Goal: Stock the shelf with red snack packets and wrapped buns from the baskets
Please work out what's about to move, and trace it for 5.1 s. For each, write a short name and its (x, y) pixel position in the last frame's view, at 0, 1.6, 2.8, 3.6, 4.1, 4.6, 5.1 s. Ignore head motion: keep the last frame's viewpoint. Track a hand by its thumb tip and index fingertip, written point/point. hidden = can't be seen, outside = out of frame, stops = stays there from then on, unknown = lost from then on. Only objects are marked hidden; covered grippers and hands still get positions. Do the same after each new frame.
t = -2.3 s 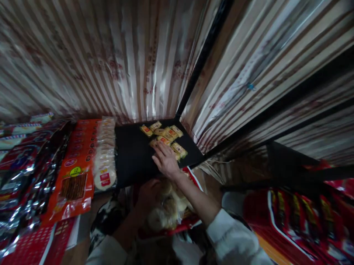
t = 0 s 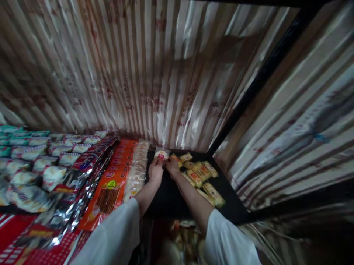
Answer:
wrapped white bun with red label: (161, 155) (153, 151) stops
wrapped white bun with red label: hidden hidden outside (176, 258) (164, 226) (157, 198) (157, 182)
left hand: (159, 159)/(162, 158) (165, 169)/(166, 166) outside/(170, 263) (166, 248)/(170, 240) (157, 212)/(162, 209) (153, 203)/(155, 202) (164, 190)/(162, 193)
right hand: (166, 160)/(164, 162) (166, 170)/(163, 165) outside (184, 238)/(180, 246) (173, 232)/(170, 222) (164, 206)/(165, 203) (161, 179)/(162, 178)

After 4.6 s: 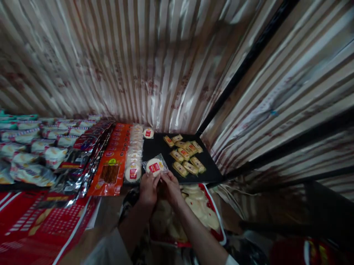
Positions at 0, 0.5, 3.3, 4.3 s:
wrapped white bun with red label: (155, 167) (155, 158) (149, 135) (149, 135)
left hand: (151, 172)/(153, 171) (159, 163)/(158, 165) (158, 221)/(160, 212) (159, 217)/(164, 216)
right hand: (161, 172)/(161, 172) (157, 154)/(158, 154) (170, 224)/(165, 218) (181, 204)/(180, 216)

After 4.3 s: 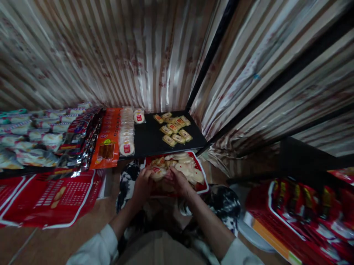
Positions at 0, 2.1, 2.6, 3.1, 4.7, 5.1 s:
wrapped white bun with red label: (158, 173) (145, 123) (142, 121) stops
left hand: (152, 175)/(156, 174) (145, 128)/(144, 122) unknown
right hand: (170, 164)/(169, 173) (147, 125)/(148, 123) (144, 124)/(144, 122) (146, 124)/(149, 120) (163, 167)/(161, 164) (160, 161)/(162, 165)

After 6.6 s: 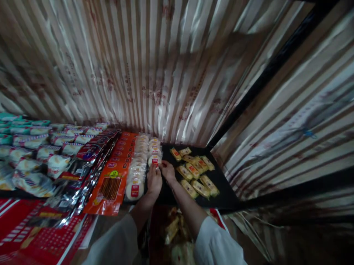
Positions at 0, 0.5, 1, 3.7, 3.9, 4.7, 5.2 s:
wrapped white bun with red label: hidden hidden hidden (180, 262) (180, 260) (181, 244) (164, 182)
left hand: (157, 170)/(156, 164) (158, 167)/(158, 163) (159, 173)/(162, 169) (168, 250)/(173, 244) (167, 246)/(168, 242) (178, 247)/(175, 243) (162, 192)/(161, 185)
right hand: (159, 164)/(159, 162) (159, 161)/(160, 160) (164, 168)/(163, 165) (180, 264)/(178, 245) (179, 263)/(182, 240) (182, 226)/(181, 219) (166, 175)/(163, 172)

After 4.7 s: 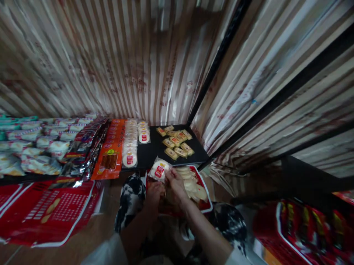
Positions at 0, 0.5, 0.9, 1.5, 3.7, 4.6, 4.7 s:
wrapped white bun with red label: (160, 171) (150, 148) (146, 142) stops
wrapped white bun with red label: hidden hidden hidden hidden (167, 200) (155, 175) (156, 176)
left hand: (164, 185)/(162, 185) (150, 156)/(150, 152) (147, 146)/(146, 143) (148, 146)/(146, 142) (163, 192)/(163, 192) (151, 177)/(153, 174) (150, 176)/(153, 174)
right hand: (165, 170)/(165, 169) (154, 146)/(152, 144) (150, 140)/(148, 137) (149, 140)/(150, 137) (176, 195)/(173, 198) (166, 175)/(168, 169) (163, 173)/(162, 164)

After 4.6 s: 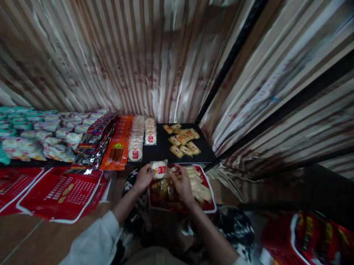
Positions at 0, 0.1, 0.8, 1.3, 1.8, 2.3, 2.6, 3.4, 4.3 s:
wrapped white bun with red label: (159, 170) (160, 171) (155, 147) (152, 144) stops
wrapped white bun with red label: hidden hidden hidden hidden hidden hidden hidden (182, 177) (163, 170)
left hand: (155, 171)/(157, 170) (154, 171)/(157, 169) (154, 160)/(155, 151) (153, 158)/(154, 148) (153, 157)/(154, 148) (162, 167)/(167, 166) (175, 185)/(181, 186) (177, 185)/(176, 175) (160, 171)/(160, 170)
right hand: (170, 171)/(172, 165) (167, 169)/(167, 160) (159, 149)/(158, 149) (156, 145)/(156, 144) (156, 144)/(156, 143) (171, 162)/(169, 161) (191, 172)/(189, 169) (193, 177)/(191, 179) (168, 173)/(167, 172)

